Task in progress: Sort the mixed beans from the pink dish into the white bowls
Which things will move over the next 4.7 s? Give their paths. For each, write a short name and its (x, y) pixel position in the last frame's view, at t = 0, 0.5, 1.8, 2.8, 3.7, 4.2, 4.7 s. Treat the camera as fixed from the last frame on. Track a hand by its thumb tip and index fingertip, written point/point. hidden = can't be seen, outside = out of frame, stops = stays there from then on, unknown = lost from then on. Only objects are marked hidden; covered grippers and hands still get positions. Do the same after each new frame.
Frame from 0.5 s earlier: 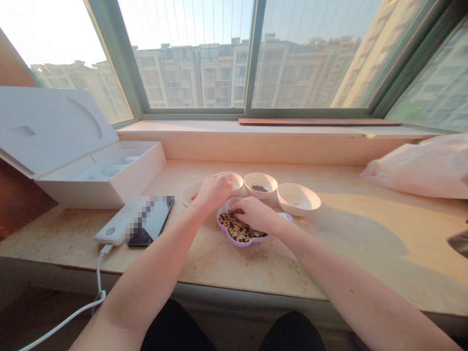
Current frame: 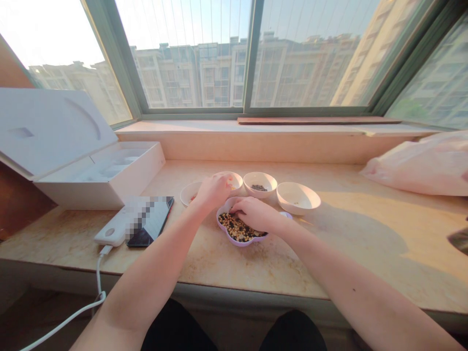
black bean: hidden hidden (233, 211) (258, 181) hidden hidden hidden
yellow bean: hidden hidden hidden hidden (244, 218) (229, 181) hidden
left hand: (228, 185)/(232, 185) (228, 185)/(232, 185) (228, 185)/(233, 184) (238, 221)/(248, 226) (239, 220)/(243, 227) (226, 181)/(229, 185) (225, 183)/(228, 188)
right hand: (238, 213)/(231, 220) (239, 215)/(233, 221) (235, 213)/(234, 218) (259, 182)/(257, 182) (254, 186)/(255, 186) (247, 194)/(245, 195) (240, 225)/(233, 227)

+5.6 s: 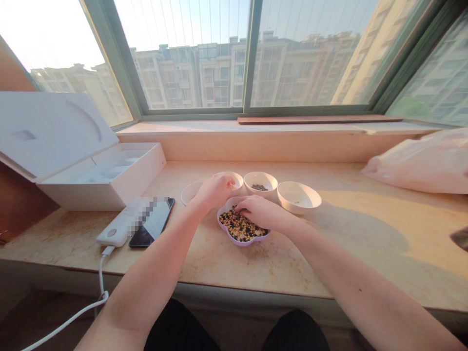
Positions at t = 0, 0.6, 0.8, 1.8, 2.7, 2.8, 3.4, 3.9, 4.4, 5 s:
black bean: hidden hidden (234, 210) (254, 181) (264, 179) hidden hidden hidden hidden hidden
left hand: (230, 188)/(231, 195) (232, 187)/(230, 195) (231, 188)/(230, 195) (229, 216)/(233, 223) (231, 220)/(242, 226) (231, 218)/(245, 223) (234, 187)/(236, 192) (226, 187)/(231, 191) stops
right hand: (242, 212)/(235, 219) (240, 213)/(238, 221) (240, 213)/(237, 220) (249, 184)/(263, 182) (265, 181)/(267, 182) (265, 182)/(266, 182) (265, 181)/(262, 183) (245, 200)/(243, 204) (237, 209)/(231, 217) (236, 211)/(232, 218)

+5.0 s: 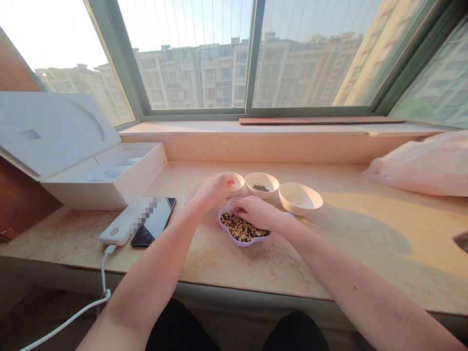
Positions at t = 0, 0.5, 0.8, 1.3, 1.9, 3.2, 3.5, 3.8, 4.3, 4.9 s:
left hand: (230, 187)/(234, 192) (230, 213)/(232, 221) (231, 218)/(237, 227) (235, 218)/(236, 226) (235, 197)/(240, 201) (225, 186)/(227, 191) (226, 186)/(228, 192) (229, 187)/(231, 193) (246, 194)/(247, 196) (232, 190)/(236, 189)
right hand: (237, 212)/(233, 219) (257, 184)/(254, 182) (263, 183)/(255, 181) (264, 182)/(257, 181) (260, 184)/(256, 182) (243, 220)/(241, 218) (243, 224)/(239, 226) (242, 225)/(238, 229) (239, 200)/(237, 202) (241, 205)/(240, 208)

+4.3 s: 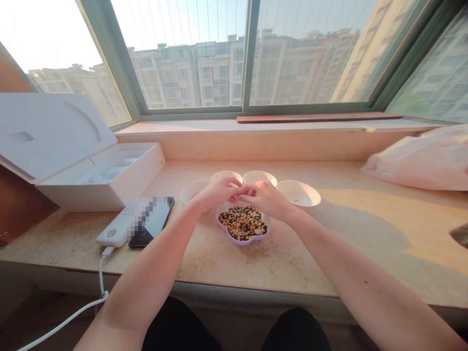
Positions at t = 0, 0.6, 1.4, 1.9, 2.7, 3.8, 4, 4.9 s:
left hand: (244, 193)/(245, 195) (230, 189)/(234, 188) (224, 184)/(224, 192) (238, 214)/(240, 217) (239, 216)/(242, 221) (230, 196)/(236, 202) (228, 185)/(229, 193) (227, 187)/(229, 191)
right hand: (237, 198)/(235, 201) (240, 204)/(238, 207) (237, 208)/(238, 215) (262, 179)/(262, 184) (257, 183)/(257, 184) (247, 196)/(245, 199) (240, 210)/(238, 217) (238, 199)/(239, 206)

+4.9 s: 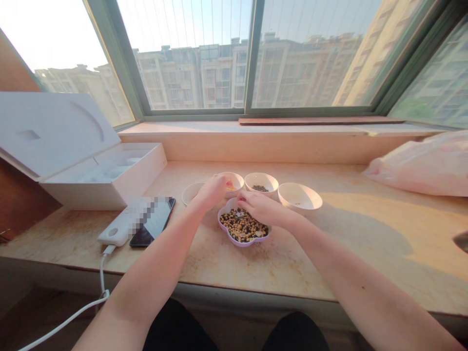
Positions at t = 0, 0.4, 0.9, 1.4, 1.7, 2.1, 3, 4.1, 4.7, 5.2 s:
left hand: (228, 188)/(230, 192) (230, 187)/(235, 192) (237, 212)/(240, 218) (237, 213)/(243, 219) (236, 213)/(240, 221) (237, 211)/(246, 218) (238, 216)/(242, 224) (225, 185)/(228, 187) (226, 186)/(227, 192) (227, 186)/(230, 192)
right hand: (239, 201)/(240, 207) (246, 186)/(247, 195) (263, 181)/(262, 186) (264, 181)/(260, 183) (253, 191)/(254, 192) (256, 191)/(253, 192) (255, 193)/(252, 193) (242, 209)/(233, 216) (240, 210)/(235, 217) (250, 192)/(247, 195)

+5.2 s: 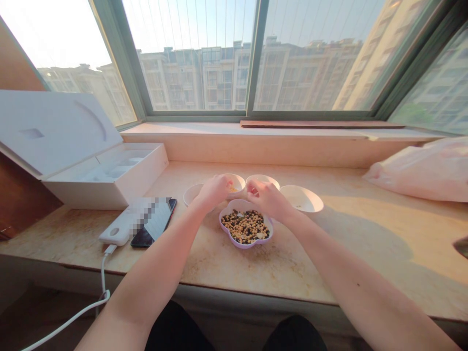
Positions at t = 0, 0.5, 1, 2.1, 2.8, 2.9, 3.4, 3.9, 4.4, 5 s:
black bean: hidden hidden hidden hidden hidden (248, 230) (248, 206) (262, 181) hidden hidden
right hand: (251, 194)/(248, 196) (266, 186)/(261, 184) (259, 188)/(257, 189) (251, 211)/(248, 214) (256, 231)/(249, 235) (256, 231)/(250, 235) (250, 209)/(251, 210) (263, 186)/(261, 185) (267, 185)/(263, 185) (271, 183)/(264, 183)

